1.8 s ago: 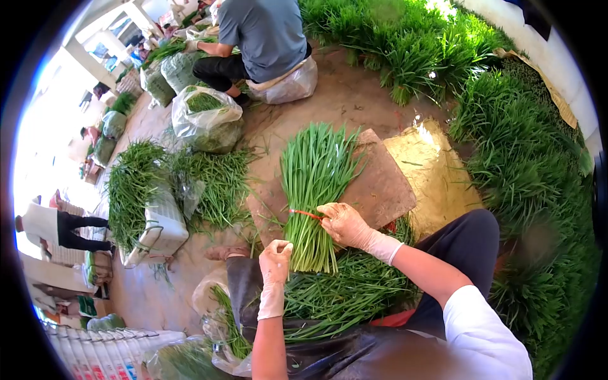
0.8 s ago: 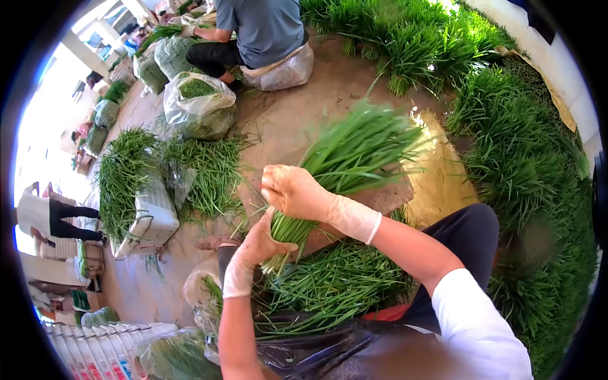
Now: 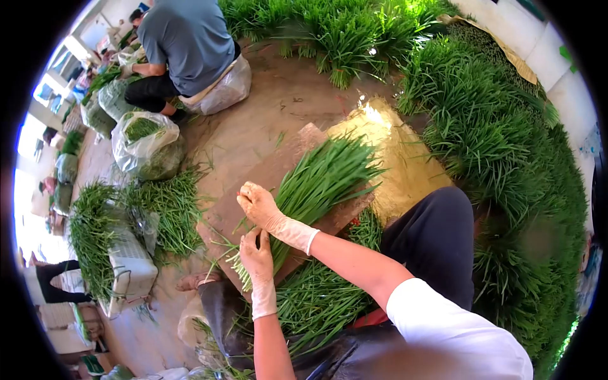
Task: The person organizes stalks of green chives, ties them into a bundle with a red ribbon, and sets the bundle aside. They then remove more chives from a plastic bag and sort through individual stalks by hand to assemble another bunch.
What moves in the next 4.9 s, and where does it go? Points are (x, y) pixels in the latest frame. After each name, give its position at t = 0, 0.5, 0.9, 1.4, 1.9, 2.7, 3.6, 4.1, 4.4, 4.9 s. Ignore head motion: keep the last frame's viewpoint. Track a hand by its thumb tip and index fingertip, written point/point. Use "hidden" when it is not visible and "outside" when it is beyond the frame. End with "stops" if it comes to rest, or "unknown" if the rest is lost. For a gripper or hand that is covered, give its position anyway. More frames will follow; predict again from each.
tied bundle of green chives: (304, 199) (305, 194) (299, 204) (245, 283) (251, 335) (202, 323) (298, 338) (256, 334) (233, 336) (194, 345)
red ribbon: (276, 236) (273, 235) (276, 253) (240, 363) outside outside outside outside (239, 374) (192, 356)
left hand: (270, 232)/(259, 228) (283, 241)/(256, 226) (282, 256)/(254, 223) (236, 346)/(185, 335) (238, 376)/(198, 371) outside/(241, 360) outside/(275, 365) outside/(264, 361) outside/(246, 358) (189, 372)/(208, 348)
right hand: (238, 202)/(242, 202) (277, 256)/(279, 253) (296, 306)/(289, 291) (301, 341)/(298, 326) (244, 371)/(238, 360) outside/(273, 347) (259, 356)/(257, 336) (185, 310)/(184, 296) (136, 232)/(139, 215) (305, 327)/(288, 315)

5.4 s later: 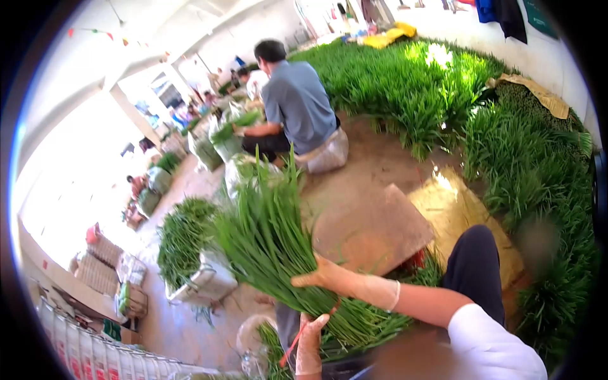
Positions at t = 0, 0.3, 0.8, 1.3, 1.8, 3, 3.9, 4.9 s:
tied bundle of green chives: (285, 266) (280, 284) (367, 218) (534, 155) (558, 249) (555, 280) hidden hidden
left hand: (328, 318)/(316, 297) (323, 295)/(307, 274) (385, 254)/(361, 230) (371, 272)/(363, 264) (367, 277)/(363, 272) (370, 288)/(365, 282) (383, 315)/(381, 296) (271, 343)/(268, 336)
right hand: (295, 284)/(290, 258) (324, 297)/(315, 255) (376, 217)/(367, 183) (526, 149)/(526, 145) (558, 236)/(562, 238) (505, 279)/(504, 277) (410, 260)/(413, 261) (367, 233)/(365, 237)

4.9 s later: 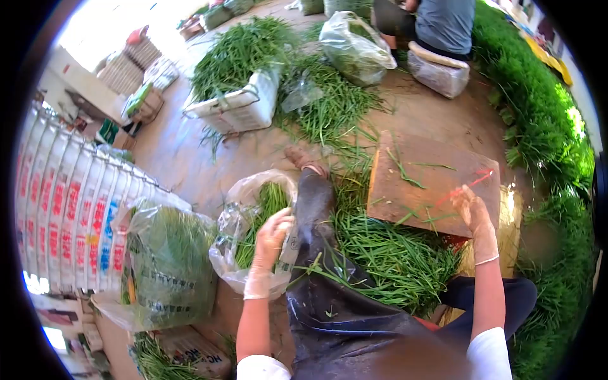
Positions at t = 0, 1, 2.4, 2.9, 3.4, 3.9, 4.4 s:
red ribbon: (465, 188) (456, 174) (460, 178) stops
clear plastic bag of chives: (255, 233) (255, 233) (260, 206) (249, 209) (260, 223) stops
loose bunch of green chives: hidden hidden (277, 203) (230, 228) (243, 236) (242, 245) (242, 250)
left hand: (289, 226)/(289, 213) (301, 211)/(282, 196) (288, 210)/(276, 202) (236, 240)/(231, 234) (255, 260)/(249, 247) (232, 250)/(234, 243) (238, 258)/(236, 251)
right hand: (467, 186)/(459, 186) (449, 194)/(448, 181) (310, 159)/(311, 158) (278, 184)/(274, 171) (258, 247)/(247, 221) (270, 235)/(264, 227) (247, 241)/(242, 228)

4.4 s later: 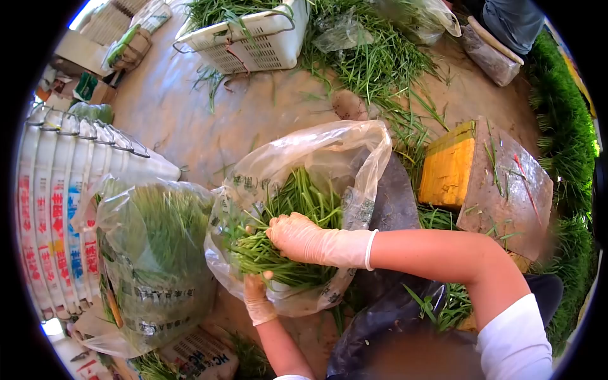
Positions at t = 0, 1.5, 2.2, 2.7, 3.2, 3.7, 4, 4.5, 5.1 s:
loose bunch of green chives: (271, 256) (256, 268) (296, 208) (520, 238) (592, 244) hidden hidden (585, 241) hidden
left hand: (262, 266)/(255, 251) (273, 278)/(264, 260) (307, 260)/(304, 253) unknown
right hand: (284, 249)/(273, 228) (279, 295)/(245, 240) (270, 251)/(223, 175) unknown

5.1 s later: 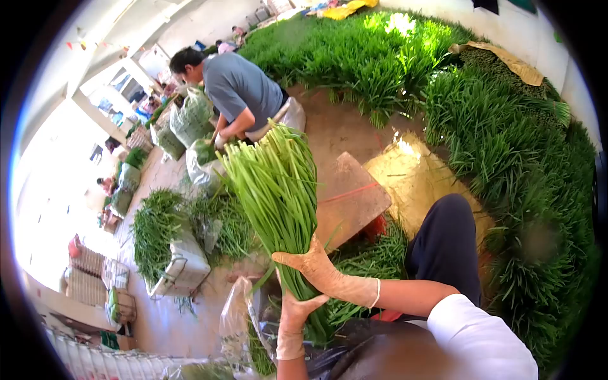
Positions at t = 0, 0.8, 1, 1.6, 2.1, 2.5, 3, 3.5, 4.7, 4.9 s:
loose bunch of green chives: (283, 218) (289, 335) (286, 348) (291, 359) (291, 356) (293, 353) (289, 348) (290, 347) (291, 352) (289, 354)
left hand: (323, 297)/(294, 266) (298, 375)/(302, 365) outside/(296, 378) outside outside outside outside outside outside outside
right hand: (278, 261)/(281, 231) (317, 310)/(327, 310) (325, 259)/(331, 265) (312, 280)/(312, 281) (311, 330)/(315, 322) (306, 278)/(309, 284) (290, 295)/(291, 295) (300, 319)/(314, 323) (298, 294)/(305, 301) (316, 266)/(321, 272)

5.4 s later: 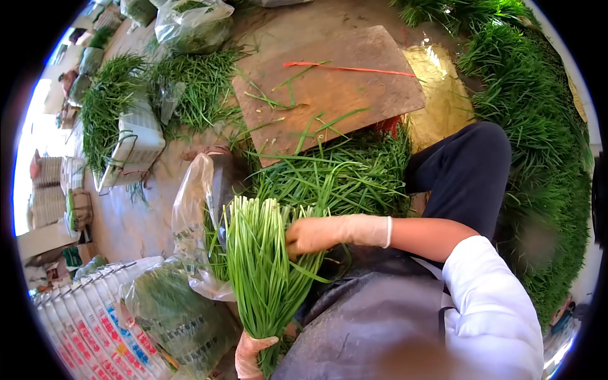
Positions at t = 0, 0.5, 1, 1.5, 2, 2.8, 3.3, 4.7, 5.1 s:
loose bunch of green chives: (268, 275) (268, 276) (279, 276) (274, 279) (271, 274) (252, 272) (262, 263) (267, 270) (272, 270)
left hand: (278, 338)/(271, 315) (276, 340)/(267, 315) (275, 342)/(270, 329) (273, 341)/(267, 325) (256, 338)/(251, 317) (228, 344)/(220, 302) (237, 317)/(244, 285) (253, 325)/(245, 308) (253, 328)/(242, 311)
right hand: (288, 253)/(294, 248) (291, 247)/(294, 228) (281, 257)/(279, 222) (328, 163)/(331, 160) (309, 172)/(311, 172) (316, 197)/(314, 165) (287, 247)/(302, 198) (266, 250)/(272, 237) (306, 198)/(303, 175)

